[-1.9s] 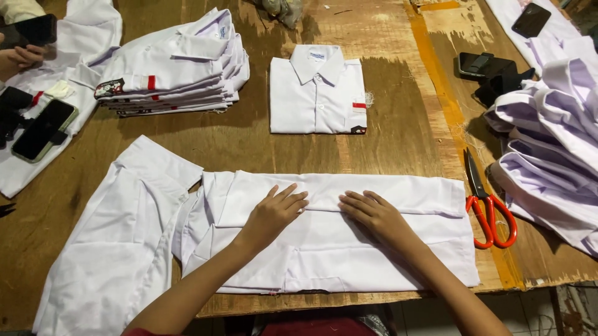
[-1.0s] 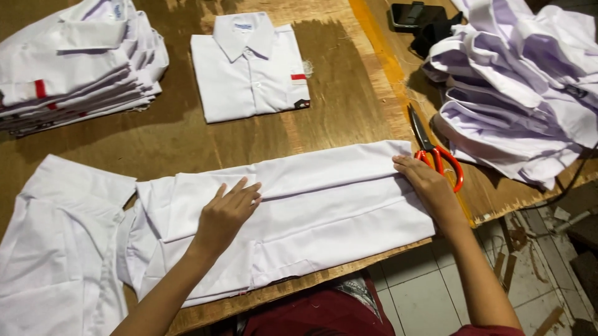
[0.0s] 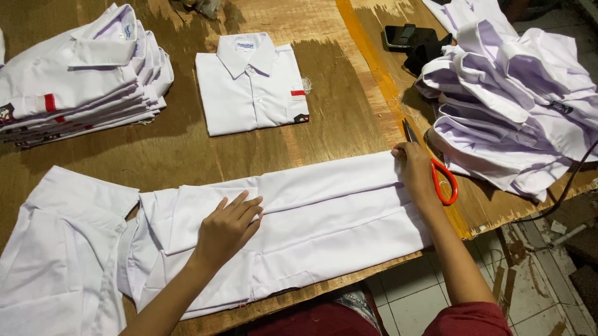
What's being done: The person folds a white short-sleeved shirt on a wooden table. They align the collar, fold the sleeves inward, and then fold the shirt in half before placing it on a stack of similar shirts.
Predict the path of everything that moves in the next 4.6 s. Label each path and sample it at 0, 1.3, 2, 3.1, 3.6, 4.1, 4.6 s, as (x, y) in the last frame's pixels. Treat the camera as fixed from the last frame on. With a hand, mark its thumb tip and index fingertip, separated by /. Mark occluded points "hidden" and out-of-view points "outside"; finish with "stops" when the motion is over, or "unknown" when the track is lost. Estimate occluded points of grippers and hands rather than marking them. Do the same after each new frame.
white short-sleeved shirt: (280, 229) (282, 186) (282, 186) (284, 187) (282, 184) (277, 189) (276, 189)
left hand: (261, 216)/(259, 210) (197, 139)/(174, 147) (239, 188)/(231, 156) (175, 171)/(174, 155) (244, 192)/(247, 166) (339, 175)/(331, 147) (352, 176)/(344, 151)
right hand: (392, 149)/(395, 149) (353, 106)/(369, 112) (320, 153)/(318, 136) (232, 203)/(216, 184) (346, 170)/(337, 152) (409, 149)/(410, 138) (379, 141)/(399, 151)

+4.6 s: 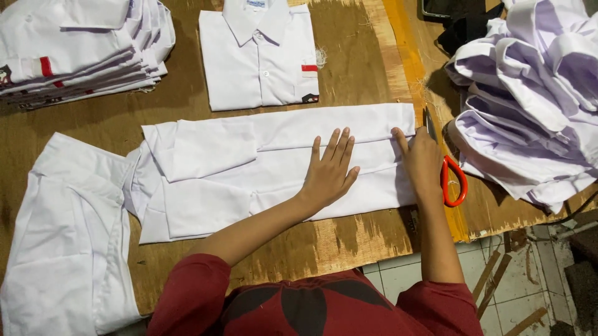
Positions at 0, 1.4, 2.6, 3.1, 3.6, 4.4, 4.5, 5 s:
white short-sleeved shirt: (278, 170) (250, 172) (259, 174) (259, 175) (255, 177) (254, 172) stops
left hand: (358, 167)/(354, 139) (308, 113)/(314, 114) (342, 112)/(341, 113) (361, 106)/(350, 117) (363, 108)/(345, 120) (351, 115)/(348, 107) (352, 116)/(350, 107) (378, 121)/(387, 97)
right hand: (393, 131)/(413, 142) (313, 155)/(320, 137) (363, 210)/(366, 191) (375, 199)/(379, 180) (348, 204)/(357, 175) (332, 197)/(343, 168) (325, 195)/(336, 167) (333, 180)/(338, 157)

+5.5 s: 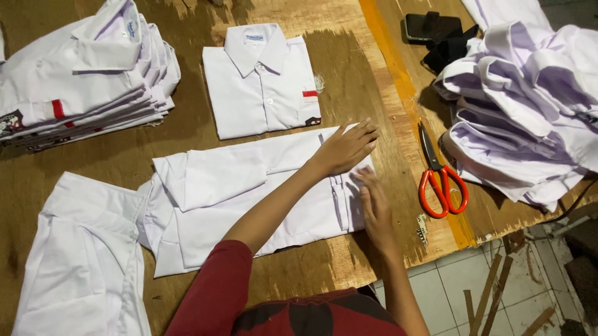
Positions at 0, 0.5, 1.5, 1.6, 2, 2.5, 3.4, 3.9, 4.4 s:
white short-sleeved shirt: (262, 196) (269, 194) (280, 192) (267, 199) (264, 202) (273, 207) (304, 207) stops
left hand: (375, 146)/(379, 136) (365, 185)/(355, 155) (269, 194)/(276, 193) (258, 198)/(267, 195) (230, 217)/(243, 202) (234, 204)/(247, 198) (258, 190)/(249, 172) (256, 179)/(254, 172) (242, 166)/(251, 181)
right hand: (363, 190)/(353, 175) (358, 157)/(362, 164) (269, 178)/(255, 176) (268, 164)/(252, 155) (239, 161)/(241, 143) (266, 161)/(282, 157) (338, 161)/(343, 154) (354, 160)/(353, 158) (348, 160)/(350, 167)

